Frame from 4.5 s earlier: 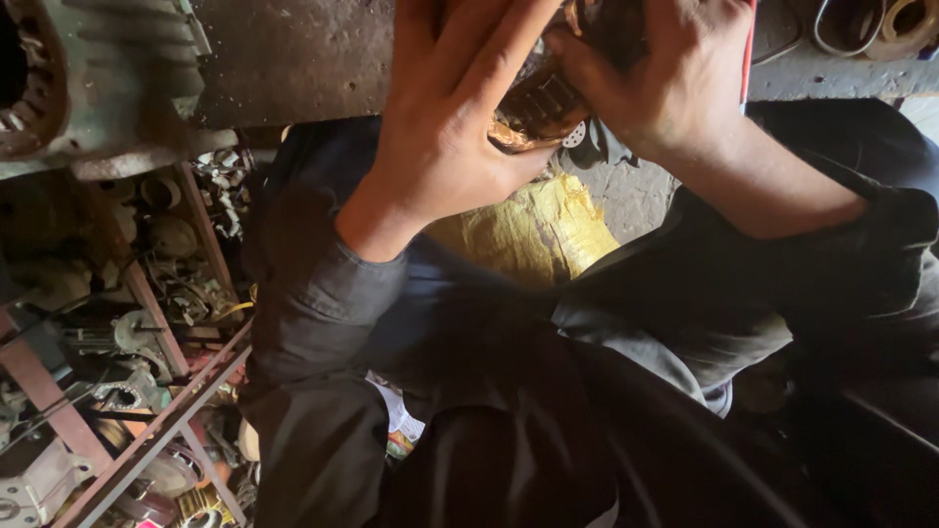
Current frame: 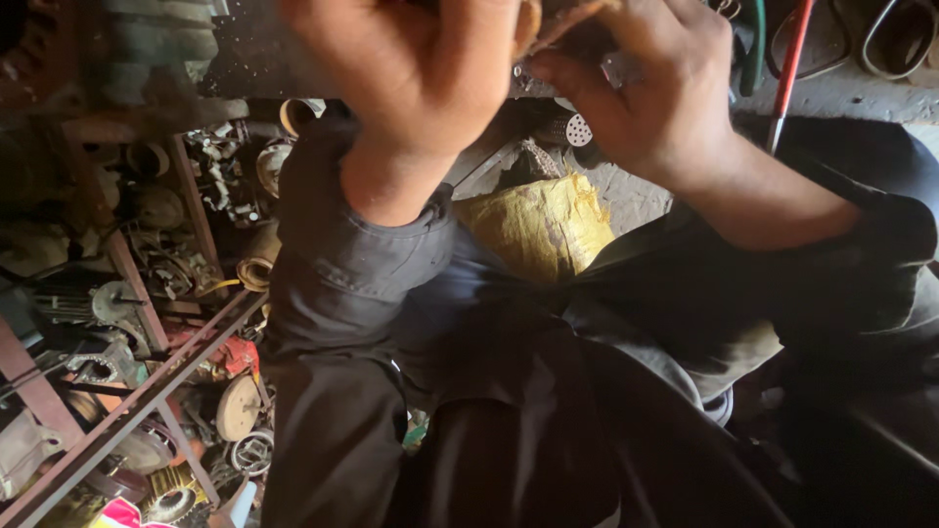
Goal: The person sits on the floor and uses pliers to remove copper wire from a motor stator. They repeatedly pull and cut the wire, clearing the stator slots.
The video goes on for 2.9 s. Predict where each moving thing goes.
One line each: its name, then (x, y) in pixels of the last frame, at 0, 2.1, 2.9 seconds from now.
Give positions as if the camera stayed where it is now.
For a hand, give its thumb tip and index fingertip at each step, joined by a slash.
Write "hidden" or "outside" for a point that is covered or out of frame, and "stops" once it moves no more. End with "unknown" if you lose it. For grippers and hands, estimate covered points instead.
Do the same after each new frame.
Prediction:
motor stator with copper windings: (565, 37) (625, 68) (587, 31)
right hand: (557, 62)/(566, 25) outside (765, 10)/outside

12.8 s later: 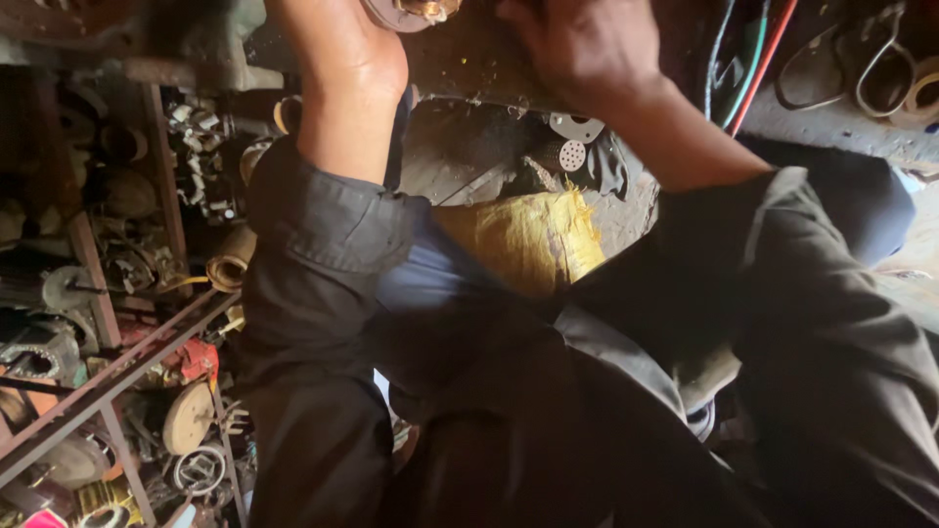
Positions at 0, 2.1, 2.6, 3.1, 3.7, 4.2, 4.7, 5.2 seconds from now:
motor stator with copper windings: (414, 10) hidden (555, 17) (545, 30) (547, 40) (560, 14) (554, 28) (549, 41)
green-handled pliers: (737, 51) (737, 51) (603, 111) (601, 99) (579, 100) (570, 94) (569, 81) (585, 116)

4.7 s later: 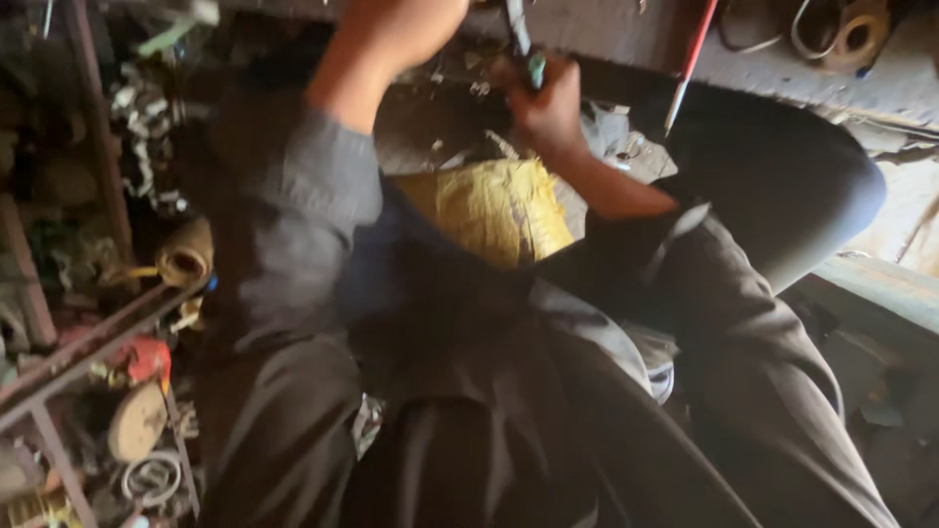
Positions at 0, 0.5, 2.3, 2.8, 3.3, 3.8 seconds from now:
green-handled pliers: (525, 47) (543, 82) (542, 88) (538, 71) (529, 65) (526, 78)
right hand: (498, 70)/(507, 88) (532, 128)/(532, 105) (541, 90)/(542, 102) (538, 68)/(538, 68) (538, 66)/(540, 94) (498, 80)/(507, 108)

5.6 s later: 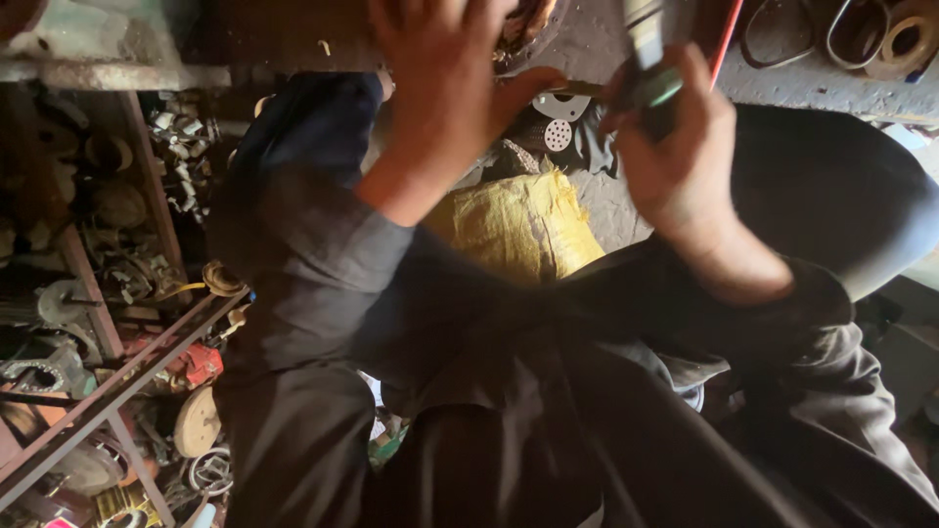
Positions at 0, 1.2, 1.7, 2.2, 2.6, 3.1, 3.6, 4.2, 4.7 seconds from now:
motor stator with copper windings: (516, 29) (541, 0) (547, 7) (548, 7) (539, 11) (542, 8) (532, 10) (542, 21) (538, 31)
green-handled pliers: (650, 70) (620, 74) (599, 101) (570, 112) (566, 109) (569, 99) (567, 84) (569, 97) (560, 101)
left hand: (549, 72)/outside (551, 24)/outside (548, 11)/outside (531, 66)/(518, 5) (525, 55)/(511, 14) (535, 60)/(512, 9) (534, 52)/(521, 3) (541, 66)/(519, 12) (534, 62)/(529, 14)
right hand: (618, 117)/(633, 101) (586, 127)/(585, 95) (574, 154)/(576, 131) (552, 164)/(550, 118) (550, 157)/(549, 128) (552, 143)/(546, 114) (557, 116)/(568, 92) (544, 112)/(561, 119) (525, 101)/(537, 98)

